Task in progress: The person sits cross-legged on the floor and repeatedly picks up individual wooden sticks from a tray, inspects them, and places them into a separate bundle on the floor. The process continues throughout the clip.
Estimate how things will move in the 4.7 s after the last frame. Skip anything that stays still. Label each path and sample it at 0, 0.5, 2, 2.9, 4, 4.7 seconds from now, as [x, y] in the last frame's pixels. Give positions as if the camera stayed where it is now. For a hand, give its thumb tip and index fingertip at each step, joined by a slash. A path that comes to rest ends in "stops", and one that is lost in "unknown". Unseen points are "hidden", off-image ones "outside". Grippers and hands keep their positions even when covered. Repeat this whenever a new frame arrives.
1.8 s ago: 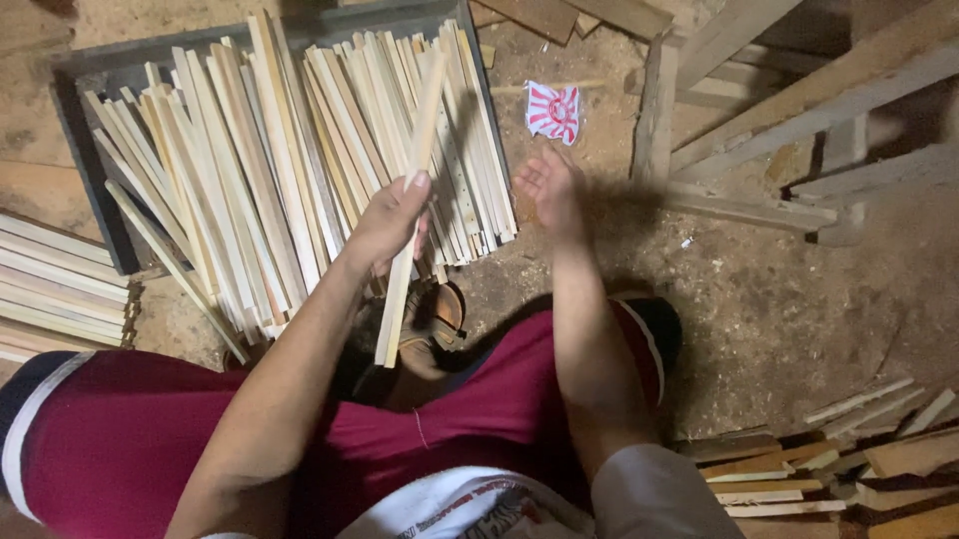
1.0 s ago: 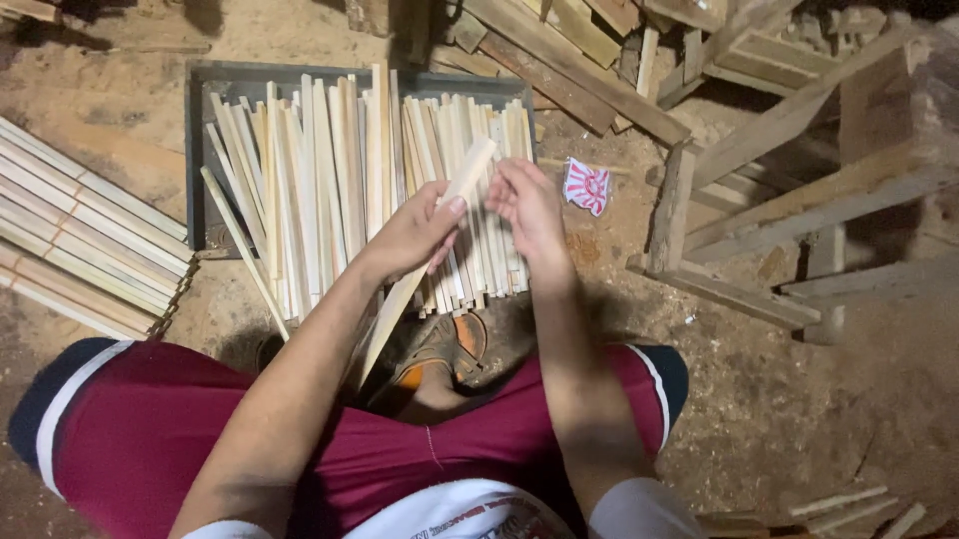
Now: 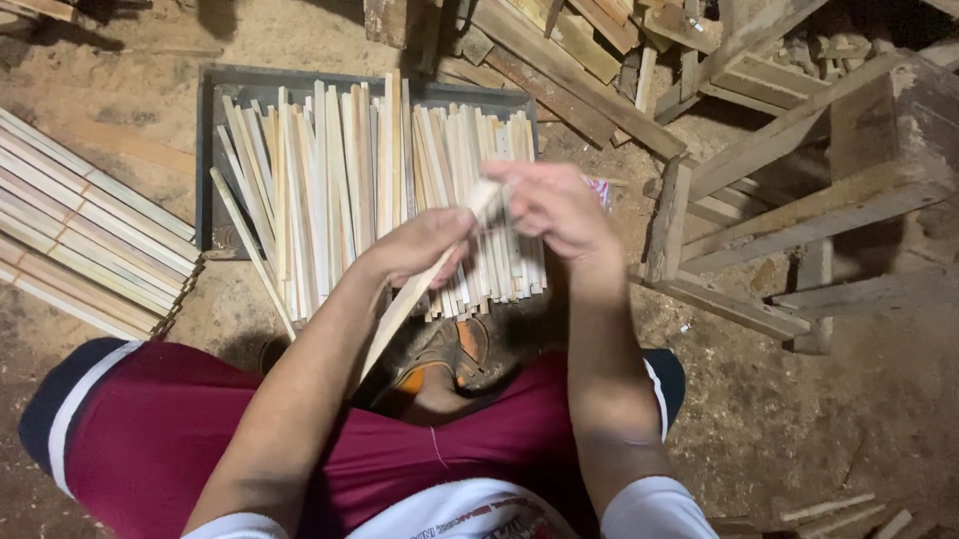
bundle of pale wooden sticks: [427, 269] [393, 249] [418, 249] [427, 212] [371, 188] [320, 179]
orange rubber band: [482, 225] [416, 259] [433, 237] hidden hidden [306, 155]
left hand: [474, 204]/[467, 249] [417, 188]/[416, 222] [439, 185]/[446, 192] [423, 173]/[443, 197] [362, 145]/[374, 162] [253, 133]/[312, 134]
right hand: [510, 180]/[484, 163] [415, 291]/[417, 312] [435, 242]/[433, 251] [416, 233]/[413, 256] [406, 261]/[398, 278] [397, 267]/[382, 283]

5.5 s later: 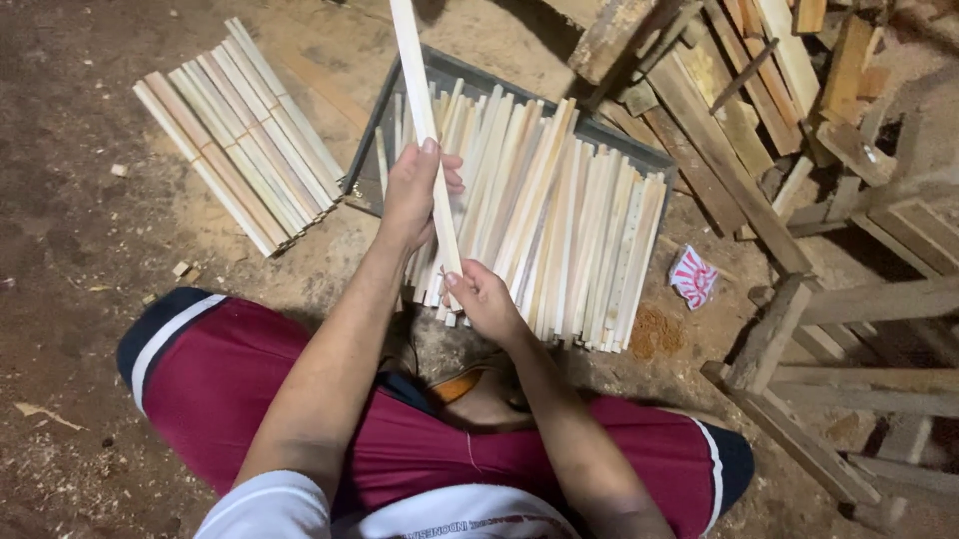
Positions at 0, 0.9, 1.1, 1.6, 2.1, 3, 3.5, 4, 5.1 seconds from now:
bundle of pale wooden sticks: [429, 150] [236, 141] [228, 137] [226, 142] [233, 138] stops
bundle of pale wooden sticks: hidden hidden hidden hidden hidden hidden [517, 208] [551, 198] [579, 218]
orange rubber band: [427, 142] [235, 138] [228, 135] [227, 140] hidden hidden hidden hidden hidden
left hand: [427, 137]/[449, 156] [278, 180]/[261, 178] [273, 182]/[257, 179] [264, 192]/[257, 187] [328, 154]/[328, 152] [521, 219]/[522, 220] [523, 224]/[521, 223] [560, 194]/[564, 202] [584, 213]/[586, 223]
right hand: [448, 276]/[442, 268] [303, 221]/[323, 223] [295, 217]/[314, 221] [288, 237]/[296, 230] [342, 170]/[344, 189] [513, 261]/[518, 249] [519, 257]/[519, 261] [544, 270]/[541, 275] [584, 292]/[582, 282]

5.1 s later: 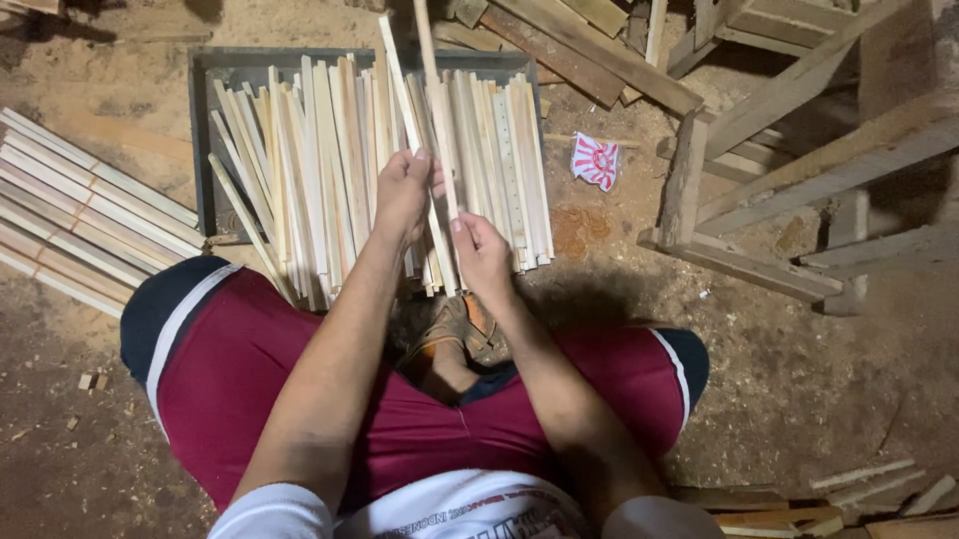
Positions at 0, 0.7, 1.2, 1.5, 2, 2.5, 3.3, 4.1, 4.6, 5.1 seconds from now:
bundle of pale wooden sticks: [418, 157] [422, 147] [409, 154] [398, 154] [402, 158] [401, 153] [388, 159] [393, 157] [393, 158] [362, 150]
left hand: [419, 150]/[429, 159] [422, 149]/[428, 147] [418, 148]/[429, 155] [407, 151]/[416, 151] [384, 145]/[418, 148] [394, 139]/[422, 149] [396, 147]/[402, 154] [404, 143]/[411, 151] [408, 141]/[413, 153] [354, 119]/[367, 131]
right hand: [459, 227]/[456, 218] [438, 243]/[445, 225] [469, 216]/[474, 215] [476, 230]/[494, 229] [464, 227]/[465, 220] [428, 246]/[434, 232] [480, 240]/[490, 238] [453, 230]/[451, 217] [419, 255]/[425, 219] [522, 209]/[479, 203]

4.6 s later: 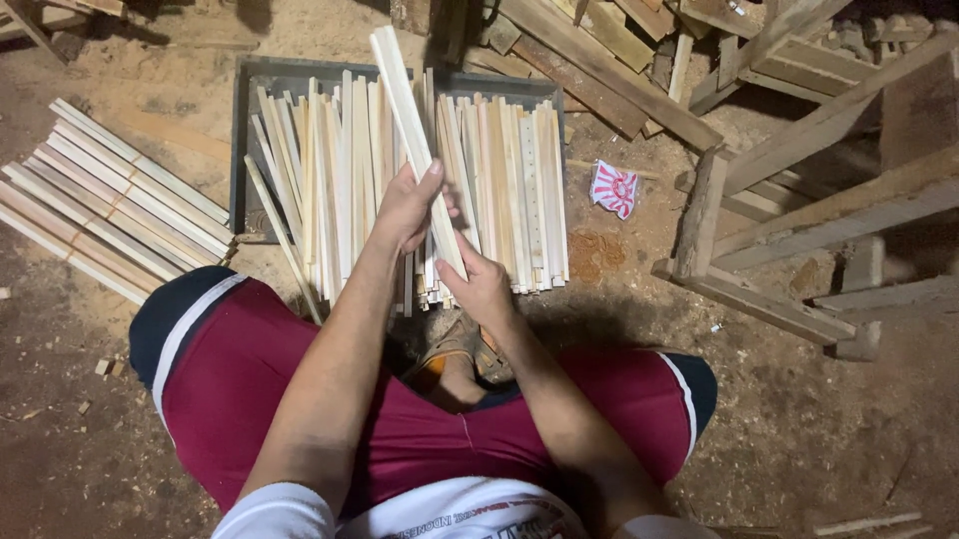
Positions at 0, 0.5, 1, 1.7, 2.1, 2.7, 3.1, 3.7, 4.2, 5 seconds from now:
bundle of pale wooden sticks: [424, 172] [395, 162] [406, 158] [460, 169] [480, 175] [472, 187] [482, 194] [453, 215] [462, 217] [402, 199]
orange rubber band: hidden hidden hidden hidden hidden hidden hidden [479, 200] [506, 210] [438, 216]
left hand: [441, 157]/[444, 169] [392, 132]/[403, 145] [423, 130]/[421, 147] [472, 115]/[475, 137] [491, 141]/[497, 162] [480, 150]/[486, 170] [490, 151]/[500, 175] [474, 169]/[481, 207] [468, 179]/[476, 233] [418, 148]/[420, 186]
right hand: [440, 267]/[448, 233] [543, 230]/[500, 221] [433, 269]/[441, 269] [485, 236]/[472, 237] [578, 243]/[575, 239] [582, 245]/[577, 249] [574, 192]/[575, 195] [493, 176]/[483, 183] [561, 121]/[539, 140] [480, 233]/[473, 249]

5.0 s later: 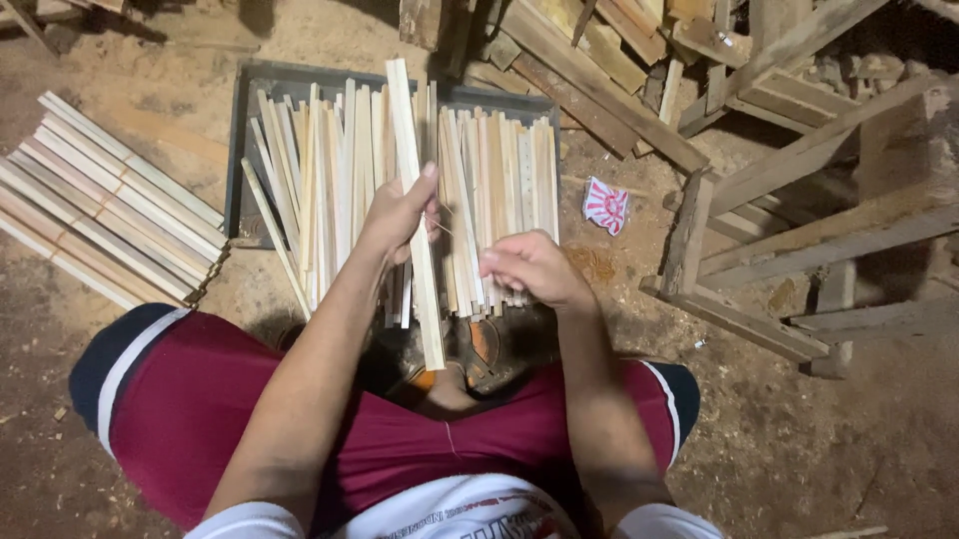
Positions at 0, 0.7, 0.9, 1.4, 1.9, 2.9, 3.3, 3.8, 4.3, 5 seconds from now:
bundle of pale wooden sticks: [415, 213] [442, 252] [449, 218] [398, 180] [423, 172] [346, 174] [325, 169] [193, 198] [162, 181] [134, 190]
orange rubber band: [450, 231] [536, 230] [455, 224] [402, 187] hidden hidden [340, 174] [273, 179] [197, 185] [172, 197]
left hand: [433, 163]/[433, 200] [486, 258]/[472, 242] [483, 232]/[471, 217] [384, 134]/[402, 145] [434, 181]/[445, 198] [350, 155]/[371, 174] [344, 170]/[365, 189] [194, 170]/[224, 184] [122, 153]/[169, 152] [211, 200]/[188, 207]
right hand: [490, 249]/[483, 264] [569, 170]/[543, 180] [469, 232]/[455, 224] [416, 285]/[417, 284] [420, 263]/[422, 261] [386, 277]/[391, 255] [363, 269]/[377, 239] [308, 288]/[305, 259] [325, 240]/[310, 229] [241, 268]/[257, 258]

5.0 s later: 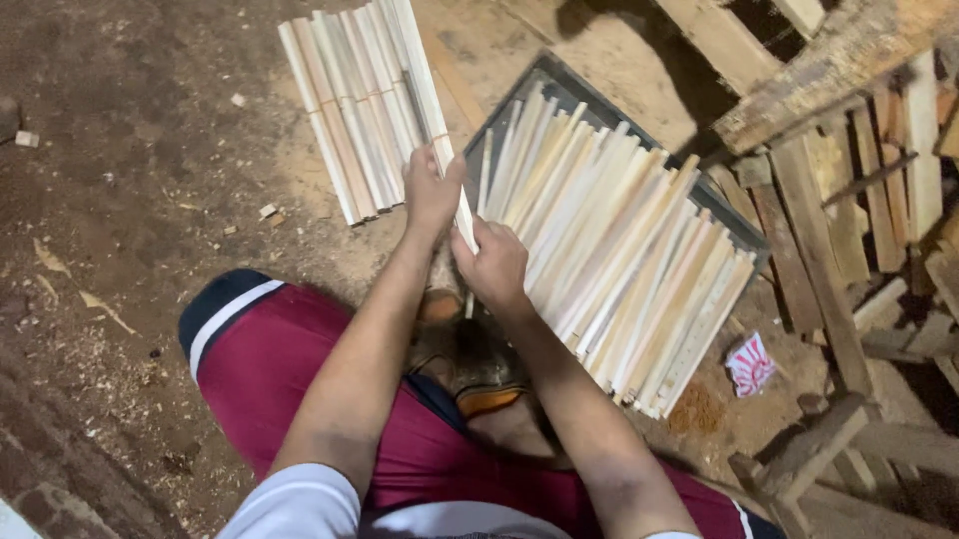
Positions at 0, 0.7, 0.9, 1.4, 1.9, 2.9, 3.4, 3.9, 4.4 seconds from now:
bundle of pale wooden sticks: [436, 123] [360, 87] [359, 85] [358, 76] [361, 73] [392, 110] stops
thin wooden sticks: hidden hidden hidden hidden hidden hidden [636, 267] [641, 263] [609, 245]
orange rubber band: [441, 136] [371, 105] [368, 99] [366, 91] [365, 93] hidden hidden hidden hidden
left hand: [462, 155]/[435, 146] [390, 157]/[382, 151] [385, 161]/[377, 152] [385, 153]/[377, 145] [395, 154]/[384, 155] [608, 257]/[608, 247] [620, 268]/[613, 256] [631, 276]/[629, 258] [610, 251]/[615, 249]
right hand: [454, 229]/[467, 227] [391, 185]/[400, 180] [386, 183]/[393, 176] [385, 176]/[392, 169] [386, 167]/[392, 162] [616, 285]/[625, 280] [619, 295]/[621, 290] [608, 315]/[613, 309] [590, 303]/[599, 303]

